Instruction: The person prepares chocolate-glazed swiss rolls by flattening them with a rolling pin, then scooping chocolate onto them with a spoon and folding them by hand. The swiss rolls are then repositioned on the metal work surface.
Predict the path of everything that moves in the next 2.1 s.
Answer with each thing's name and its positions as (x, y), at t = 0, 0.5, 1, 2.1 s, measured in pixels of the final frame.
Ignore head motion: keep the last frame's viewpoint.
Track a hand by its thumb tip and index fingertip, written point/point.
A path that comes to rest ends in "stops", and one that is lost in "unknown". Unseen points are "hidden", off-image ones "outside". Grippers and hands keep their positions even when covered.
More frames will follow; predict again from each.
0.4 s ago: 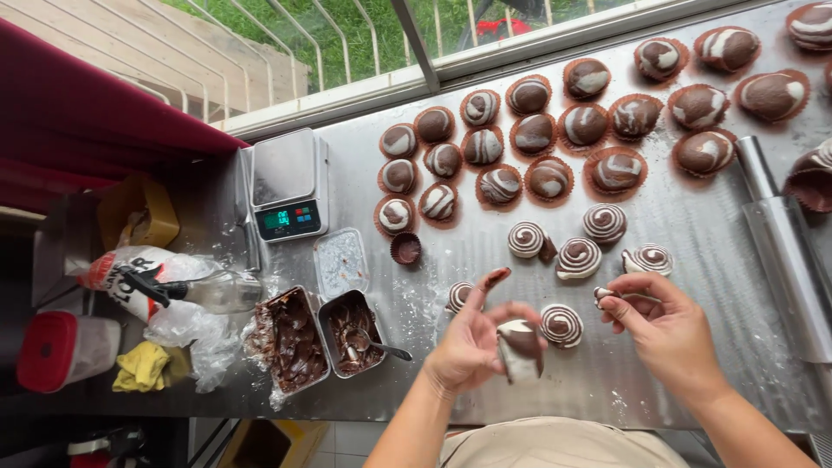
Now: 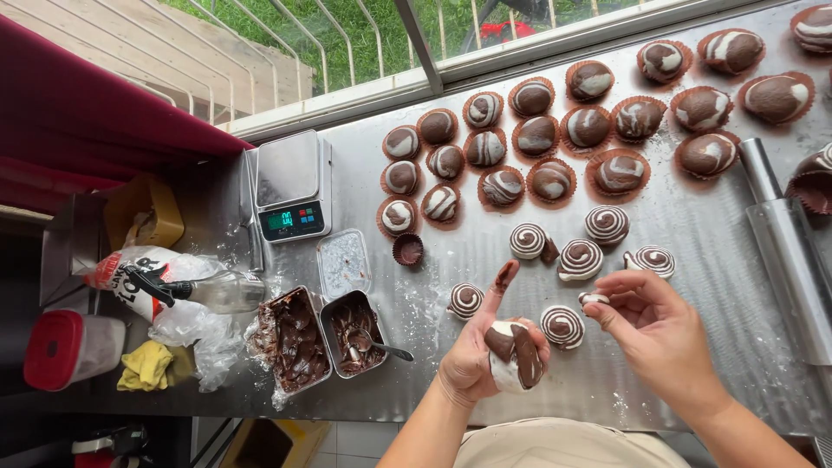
chocolate and white swirl roll: (514, 355) (505, 312) stops
chocolate and white swirl roll: (562, 326) (562, 326) (573, 322) (575, 307)
small dough scrap: (593, 300) (594, 309) (633, 294) (620, 305)
left hand: (487, 356)/(513, 262) (517, 329)/(501, 268) (567, 343)/(589, 294) (583, 336)/(546, 253)
right hand: (593, 308)/(597, 292) (599, 310)/(601, 303) (639, 297)/(637, 289) (629, 305)/(629, 295)

